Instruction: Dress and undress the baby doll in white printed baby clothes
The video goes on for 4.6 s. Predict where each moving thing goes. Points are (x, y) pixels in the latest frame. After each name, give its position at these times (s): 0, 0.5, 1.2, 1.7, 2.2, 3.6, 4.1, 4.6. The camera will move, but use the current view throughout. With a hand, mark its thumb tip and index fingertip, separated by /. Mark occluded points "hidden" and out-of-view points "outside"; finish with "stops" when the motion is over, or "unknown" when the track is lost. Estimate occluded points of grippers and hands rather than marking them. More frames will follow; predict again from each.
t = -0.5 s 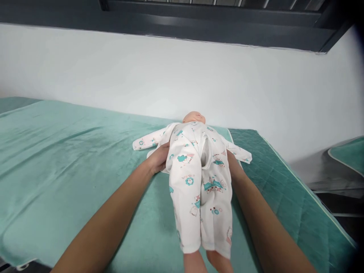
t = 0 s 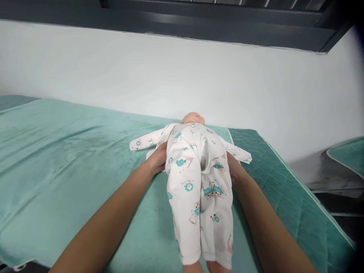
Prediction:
white printed baby pants: (200, 183) (194, 188) (193, 192) (192, 187) (192, 185) (193, 178) (192, 176) (192, 172)
right hand: (209, 153)/(204, 153) (208, 153)/(205, 150) (209, 153)/(206, 152) (210, 152)/(206, 149) (210, 151)/(206, 144) (208, 151)/(206, 141) stops

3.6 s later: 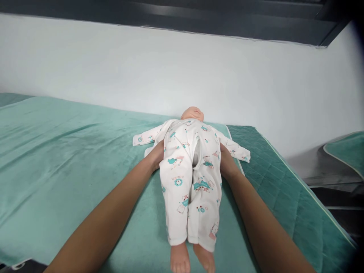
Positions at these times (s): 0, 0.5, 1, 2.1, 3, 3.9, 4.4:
right hand: (206, 148)/(204, 138) (207, 150)/(205, 137) (208, 150)/(204, 136) (213, 173)/(209, 171) (211, 178)/(206, 172) (221, 168)/(215, 163) (226, 174)/(224, 172)

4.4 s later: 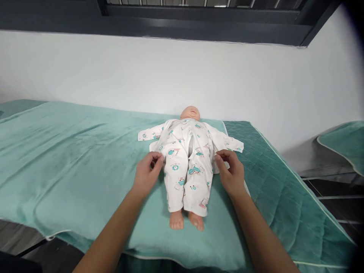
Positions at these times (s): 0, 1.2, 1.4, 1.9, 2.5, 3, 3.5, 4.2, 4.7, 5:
white printed baby pants: (189, 163) (185, 170) (186, 169) (187, 166) (186, 168) (187, 171) (188, 166) (186, 174) stops
left hand: (161, 160)/(162, 162) (158, 223)/(159, 224) (155, 224)/(159, 218) (165, 224)/(167, 218) (163, 226)/(164, 223) (175, 236)/(184, 223) (187, 215)/(192, 211) (183, 241)/(192, 235) (169, 239)/(170, 227) (154, 198)/(159, 195)
right hand: (216, 159)/(215, 158) (178, 227)/(173, 231) (185, 225)/(179, 230) (189, 232)/(182, 226) (183, 232)/(172, 231) (209, 230)/(197, 210) (206, 217)/(200, 214) (215, 247)/(210, 243) (202, 246)/(193, 227) (220, 208)/(211, 199)

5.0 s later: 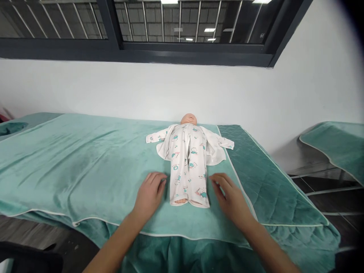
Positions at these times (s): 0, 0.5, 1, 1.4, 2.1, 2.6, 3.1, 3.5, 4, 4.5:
left hand: (164, 181)/(168, 180) (171, 160)/(175, 158) (177, 159)/(179, 157) (177, 161)/(177, 158) (175, 159)/(175, 161) (161, 151)/(159, 148) (157, 147)/(156, 149) (155, 146)/(155, 149) (159, 145)/(158, 143) (192, 143)/(191, 148)
right hand: (214, 184)/(208, 179) (205, 166)/(203, 166) (204, 162)/(201, 162) (204, 165)/(203, 166) (206, 165)/(204, 167) (220, 153)/(221, 153) (220, 156)/(223, 157) (223, 145)/(226, 147) (194, 150)/(192, 148) (195, 123)/(196, 124)

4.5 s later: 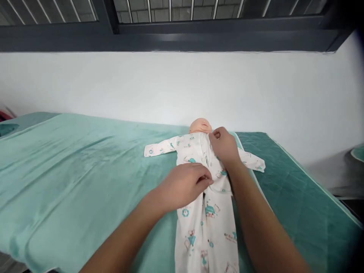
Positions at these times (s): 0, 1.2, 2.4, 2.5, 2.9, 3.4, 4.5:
left hand: (212, 176)/(211, 183) (203, 131)/(204, 133) (202, 140)/(202, 129) (201, 140)/(202, 129) (201, 133)/(204, 132) (198, 135)/(203, 134) (199, 148)/(200, 148)
right hand: (212, 134)/(213, 136) (209, 133)/(204, 133) (203, 140)/(200, 133) (203, 141)/(199, 133) (204, 139)/(202, 133) (209, 135)/(206, 133) (203, 152)/(207, 153)

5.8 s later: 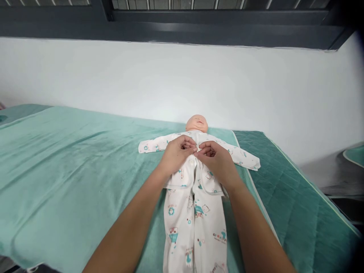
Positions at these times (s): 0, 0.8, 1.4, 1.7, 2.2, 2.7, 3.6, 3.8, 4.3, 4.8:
left hand: (197, 148)/(196, 145) (197, 150)/(195, 140) (193, 154)/(195, 144) (195, 152)/(195, 144) (194, 148)/(198, 147) (195, 158)/(193, 158) (199, 164)/(198, 163) (199, 163)/(197, 162) (201, 164)/(197, 162) (199, 165)/(194, 160)
right hand: (196, 153)/(199, 148) (195, 154)/(198, 149) (197, 157)/(196, 148) (199, 149)/(198, 147) (203, 147)/(202, 149) (199, 163)/(209, 167) (200, 158)/(201, 163) (199, 158)/(201, 164) (200, 156)/(201, 163) (199, 161)/(197, 162)

